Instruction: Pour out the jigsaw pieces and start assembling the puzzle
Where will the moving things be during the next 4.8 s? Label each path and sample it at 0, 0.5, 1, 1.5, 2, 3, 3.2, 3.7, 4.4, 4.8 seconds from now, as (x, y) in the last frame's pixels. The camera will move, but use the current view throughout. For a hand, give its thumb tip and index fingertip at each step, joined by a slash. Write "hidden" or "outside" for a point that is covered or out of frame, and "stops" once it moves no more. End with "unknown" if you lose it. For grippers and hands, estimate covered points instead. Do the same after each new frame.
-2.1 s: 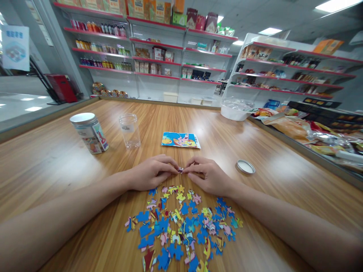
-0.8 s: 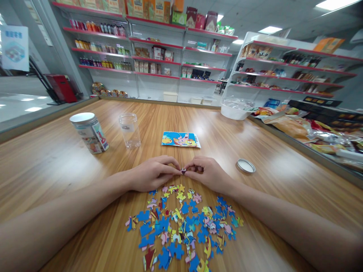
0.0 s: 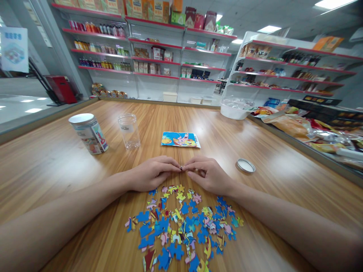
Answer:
pink, white and dark red puzzle piece: (181, 168) (181, 164) stops
left hand: (171, 173)/(185, 173) (166, 170)/(175, 176) (168, 171)/(186, 165) (169, 171)/(185, 165) (170, 171)/(183, 165) stops
right hand: (189, 172)/(182, 172) (190, 170)/(180, 167) (190, 171)/(180, 167) (191, 172)/(181, 166) (190, 172)/(180, 166) (190, 171)/(180, 167) (191, 172)/(180, 165) (190, 170)/(182, 167) (192, 185)/(191, 183) (198, 205)/(201, 190)

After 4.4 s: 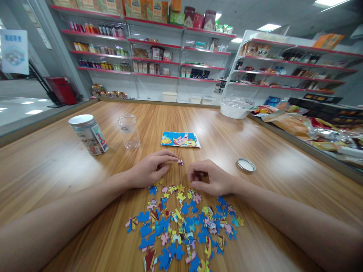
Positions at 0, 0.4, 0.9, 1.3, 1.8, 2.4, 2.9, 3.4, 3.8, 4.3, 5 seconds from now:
blue and white puzzle piece: hidden hidden hidden hidden (210, 218) (202, 189) (189, 175) (189, 168) (188, 165) (183, 162) (182, 161)
left hand: (169, 166)/(181, 162) (170, 173)/(180, 167) (169, 173)/(173, 176) (169, 173)/(174, 175) (169, 173)/(173, 175) (169, 172)/(183, 168) (169, 170)/(182, 167) (170, 170)/(182, 167) (171, 171)/(183, 169) stops
right hand: (192, 185)/(192, 183) (198, 205)/(201, 190) (204, 226)/(205, 203) (205, 224)/(203, 202) (212, 229)/(203, 218) (202, 192)/(200, 188) (191, 171)/(189, 169) (191, 166)/(190, 167) (190, 166)/(190, 167) (188, 163)/(182, 165) (190, 164)/(181, 163)

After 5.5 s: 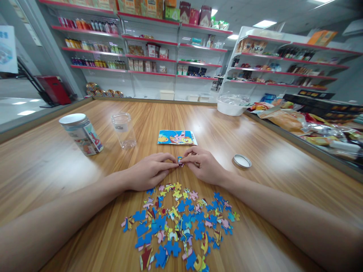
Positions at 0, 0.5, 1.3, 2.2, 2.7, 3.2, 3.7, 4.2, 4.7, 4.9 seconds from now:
left hand: (169, 171)/(182, 168) (169, 172)/(183, 168) (169, 173)/(183, 169) (170, 172)/(184, 167) (166, 164)/(171, 166) (158, 183)/(168, 178) (163, 183)/(164, 178) (163, 184)/(163, 178) (165, 196)/(167, 181) (167, 198)/(169, 181)
right hand: (189, 162)/(179, 163) (190, 162)/(179, 162) (190, 161)/(181, 162) (190, 167)/(183, 169) (190, 165)/(183, 168) (190, 165)/(183, 168) (196, 199)/(199, 194) (199, 213)/(194, 198) (192, 211)/(189, 202) (192, 204)/(188, 199)

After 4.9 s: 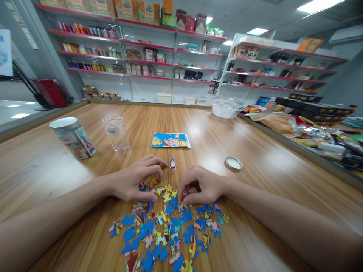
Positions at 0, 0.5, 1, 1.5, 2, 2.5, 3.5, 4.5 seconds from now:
pink patterned puzzle piece: hidden (145, 184) (149, 181) (154, 173) (156, 167) (155, 169) (164, 169) (164, 169)
left hand: (158, 201)/(160, 184) (149, 184)/(152, 183) (151, 175)/(154, 175) (156, 169)/(157, 173) (157, 167)/(159, 167) (151, 164)/(157, 170) (152, 169)/(168, 172) (152, 169)/(167, 175)
right hand: (183, 207)/(180, 202) (183, 191)/(178, 194) (181, 183)/(176, 187) (181, 185)/(174, 189) (180, 182)/(174, 186) (182, 171)/(172, 168) (180, 173)/(170, 168) (181, 173)/(169, 168)

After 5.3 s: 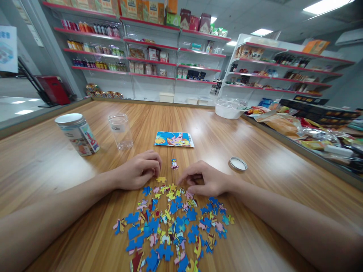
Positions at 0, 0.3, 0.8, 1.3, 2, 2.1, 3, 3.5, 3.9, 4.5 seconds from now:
pink puzzle piece: (189, 194) (189, 192) (188, 188) (184, 176) (181, 169) (178, 171) (177, 176) (171, 171) (171, 169) (164, 173)
left hand: (154, 171)/(156, 179) (159, 174)/(162, 177) (163, 181)/(177, 167) (164, 181)/(177, 168) (164, 182)/(176, 167) (165, 183)/(176, 168) (165, 188)/(180, 173) (165, 179)/(174, 176) (165, 178)/(175, 171) (165, 175)/(165, 178)
right hand: (187, 193)/(178, 188) (188, 185)/(183, 186) (186, 184)/(183, 189) (185, 173)/(184, 175) (188, 169)/(180, 173) (188, 170)/(180, 174) (184, 172)/(175, 168) (184, 168)/(177, 167) (183, 172)/(174, 171) (184, 173)/(176, 171)

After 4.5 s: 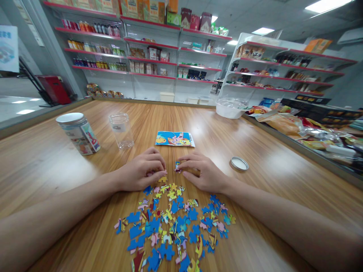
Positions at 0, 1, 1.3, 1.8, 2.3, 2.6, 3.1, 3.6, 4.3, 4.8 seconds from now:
yellow puzzle piece with dark markings: hidden (184, 197) (184, 191) (185, 186) (187, 185) (182, 183) (180, 189) (184, 184) hidden hidden
pink and blue puzzle piece: hidden hidden (188, 191) (190, 183) (192, 182) (196, 183) hidden hidden hidden hidden
left hand: (166, 175)/(166, 178) (164, 196)/(177, 184) (164, 195)/(177, 183) (164, 195)/(177, 183) (170, 208)/(187, 189) (167, 202)/(182, 190) (164, 205)/(179, 196) (164, 216)/(185, 189) (157, 228)/(183, 188) (161, 163)/(168, 159)
right hand: (185, 172)/(177, 170) (185, 202)/(186, 196) (186, 198)/(191, 194) (190, 182)/(195, 179) (191, 187)/(191, 178) (199, 196)/(195, 185) (198, 232)/(193, 217) (206, 230)/(191, 211) (182, 233)/(172, 232) (177, 226)/(171, 226)

